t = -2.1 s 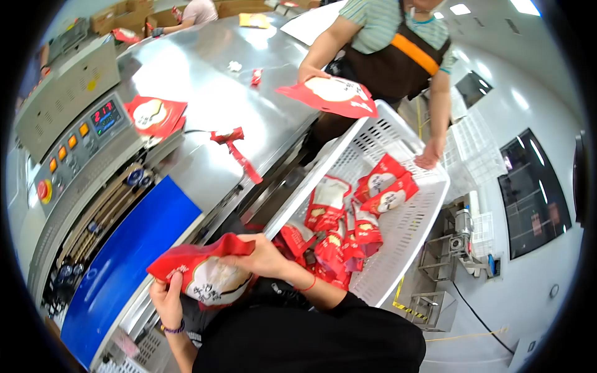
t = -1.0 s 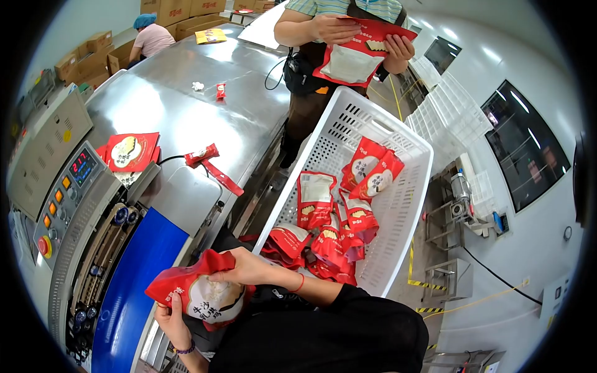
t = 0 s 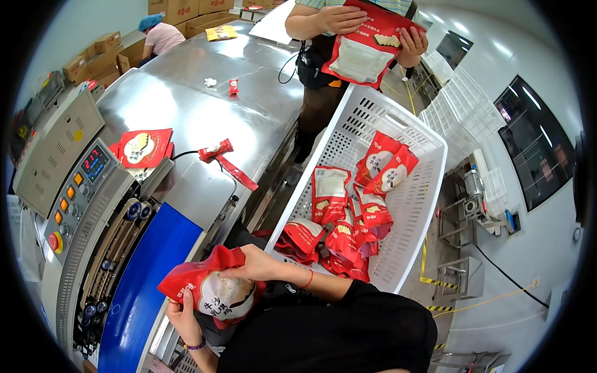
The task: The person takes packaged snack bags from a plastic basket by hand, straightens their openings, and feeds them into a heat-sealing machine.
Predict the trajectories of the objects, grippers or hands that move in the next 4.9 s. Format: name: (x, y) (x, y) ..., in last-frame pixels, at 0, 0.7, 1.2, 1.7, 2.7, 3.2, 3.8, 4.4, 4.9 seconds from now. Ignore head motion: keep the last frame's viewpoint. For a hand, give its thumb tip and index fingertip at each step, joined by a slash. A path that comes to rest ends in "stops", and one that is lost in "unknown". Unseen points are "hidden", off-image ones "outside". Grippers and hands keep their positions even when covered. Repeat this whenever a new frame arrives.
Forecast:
red snack bag: (216, 288) (218, 289) (218, 290) (218, 291) (218, 292) (218, 291) (218, 291) (240, 245) (207, 209)
right hand: (224, 275)/(225, 264) (226, 275)/(228, 265) (225, 277)/(226, 266) (224, 278)/(225, 268) (222, 281)/(224, 271) (220, 280)/(223, 270) (219, 277)/(223, 268) (246, 199)/(241, 198) (213, 182)/(213, 181)

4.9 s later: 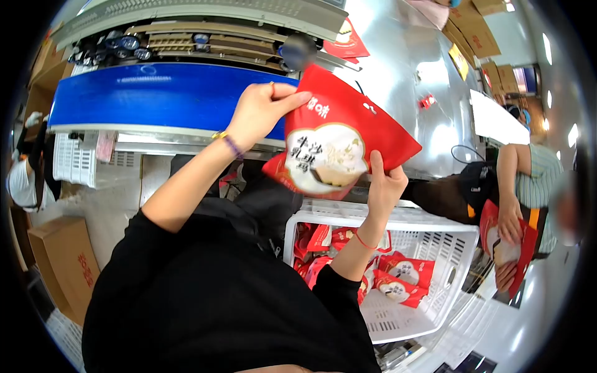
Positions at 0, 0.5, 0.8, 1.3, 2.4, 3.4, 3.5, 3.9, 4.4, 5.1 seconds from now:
red snack bag: (331, 142) (331, 131) (326, 124) (279, 110) (54, 107) (54, 107) (54, 107) hidden hidden hidden
red snack bag: hidden hidden hidden hidden hidden (353, 251) (353, 272) (287, 212) (311, 178) (318, 114)
left hand: (306, 96)/(302, 101) (307, 75)/(297, 81) (293, 67)/(284, 74) (201, 59)/(207, 55) (157, 187)/(165, 169) (168, 180)/(169, 176) (196, 186)/(201, 171) (241, 213)/(250, 190) (283, 131)/(290, 126) (288, 63)/(284, 72)
right hand: (376, 148)/(374, 145) (382, 116)/(375, 117) (369, 99)/(369, 99) (326, 79)/(339, 87) (317, 209)/(321, 198) (375, 263)/(377, 256) (386, 269)/(388, 262) (313, 242)/(337, 212) (363, 167)/(361, 159) (369, 96)/(379, 108)

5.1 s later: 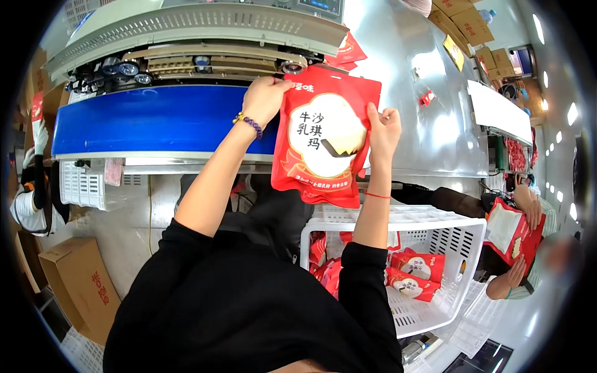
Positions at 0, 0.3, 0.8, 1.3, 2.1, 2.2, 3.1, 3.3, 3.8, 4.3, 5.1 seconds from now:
red snack bag: (326, 135) (288, 128) (34, 198) (34, 198) (34, 198) (34, 198) hidden hidden hidden hidden hidden
red snack bag: hidden hidden (332, 252) (330, 240) (304, 265) (307, 275) (307, 247) (312, 241) (345, 158) (315, 129) (174, 242)
left hand: (290, 79)/(287, 87) (228, 94)/(228, 98) (268, 219)/(274, 223) (290, 240)/(293, 243) (269, 213)/(274, 208) (277, 228)/(290, 226) (269, 195)/(275, 186) (263, 184)/(271, 176) (300, 112)/(293, 114) (287, 79)/(285, 84) (162, 156)/(173, 159)
right hand: (372, 104)/(382, 116) (335, 87)/(344, 97) (344, 259)/(346, 256) (331, 255)/(332, 252) (350, 267)/(353, 257) (354, 261)/(359, 251) (316, 226)/(322, 218) (319, 217)/(319, 209) (375, 150)/(372, 152) (372, 103)/(369, 103) (337, 94)/(345, 109)

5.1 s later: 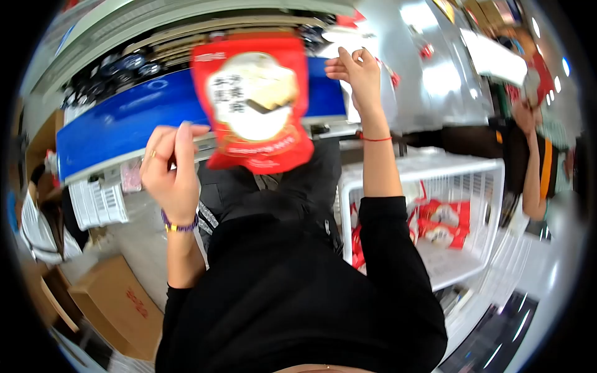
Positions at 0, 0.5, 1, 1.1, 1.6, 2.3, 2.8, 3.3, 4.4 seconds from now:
red snack bag: (406, 193) (406, 193) (406, 193) (406, 193) (421, 198) (379, 236) (320, 176) (325, 160) (326, 143)
left hand: (185, 124)/(197, 126) (360, 260)/(384, 261) (339, 196)/(345, 196) (341, 195)/(347, 195) (334, 189)/(345, 178) (342, 222)/(369, 193) (292, 184)/(294, 151) (284, 137)/(282, 129) (266, 104)/(280, 99)
right hand: (342, 46)/(352, 59) (409, 205)/(410, 205) (386, 204)/(398, 210) (387, 205)/(396, 209) (429, 205)/(426, 208) (401, 248)/(398, 253) (331, 184)/(338, 156) (356, 166)/(343, 153) (370, 133)/(362, 140)

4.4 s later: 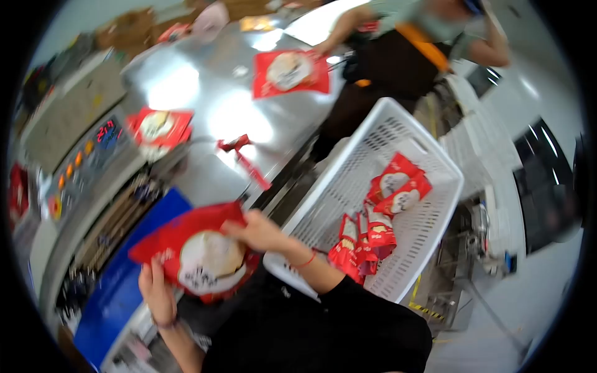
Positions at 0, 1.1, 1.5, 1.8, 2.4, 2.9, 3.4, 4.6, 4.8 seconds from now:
red snack bag: (203, 256) (170, 229) (81, 350) (81, 350) (81, 350) (81, 350) (81, 350) (81, 350) hidden
red snack bag: (344, 247) (344, 247) (344, 247) (344, 247) (323, 255) (233, 278) (213, 250) (207, 211) (215, 197)
left hand: (154, 259)/(160, 248) (120, 217)/(129, 224) (136, 295)/(148, 292) (209, 275)/(218, 278) (246, 284)/(245, 267) (229, 296)/(202, 253) (182, 261)/(187, 252) (168, 220)/(164, 219) (171, 197)/(174, 198)
right hand: (224, 224)/(231, 229) (180, 165)/(193, 159) (206, 211)/(211, 225) (328, 247)/(334, 236) (328, 255)/(333, 256) (279, 235)/(238, 229) (228, 238)/(228, 223) (232, 175)/(232, 174) (231, 153)/(237, 147)

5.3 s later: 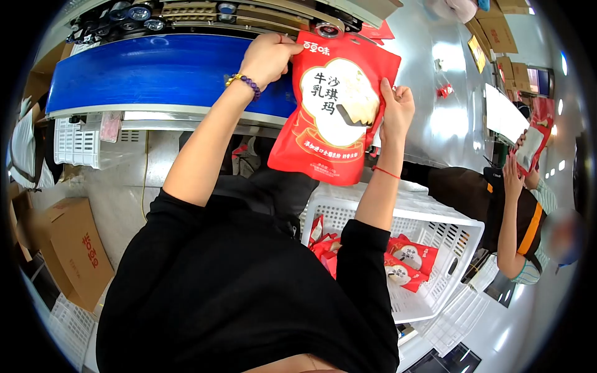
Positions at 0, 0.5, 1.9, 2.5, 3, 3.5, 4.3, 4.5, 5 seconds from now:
red snack bag: (334, 104) (256, 88) (256, 88) hidden hidden hidden hidden hidden hidden
red snack bag: hidden hidden (343, 255) (343, 254) (360, 292) (308, 181) (353, 112) (343, 108) (300, 102)
left hand: (302, 44)/(299, 48) (176, 49)/(182, 55) (340, 182)/(339, 185) (330, 171)/(329, 175) (326, 245)/(367, 210) (301, 175)/(309, 161) (326, 51)/(321, 60) (315, 41)/(307, 48) (211, 53)/(216, 64)
right hand: (388, 78)/(398, 93) (347, 71)/(355, 75) (363, 246)/(365, 244) (331, 253)/(334, 248) (357, 274)/(353, 268) (346, 182)/(372, 160) (401, 89)/(403, 89) (393, 79)/(403, 92) (365, 63)/(376, 77)

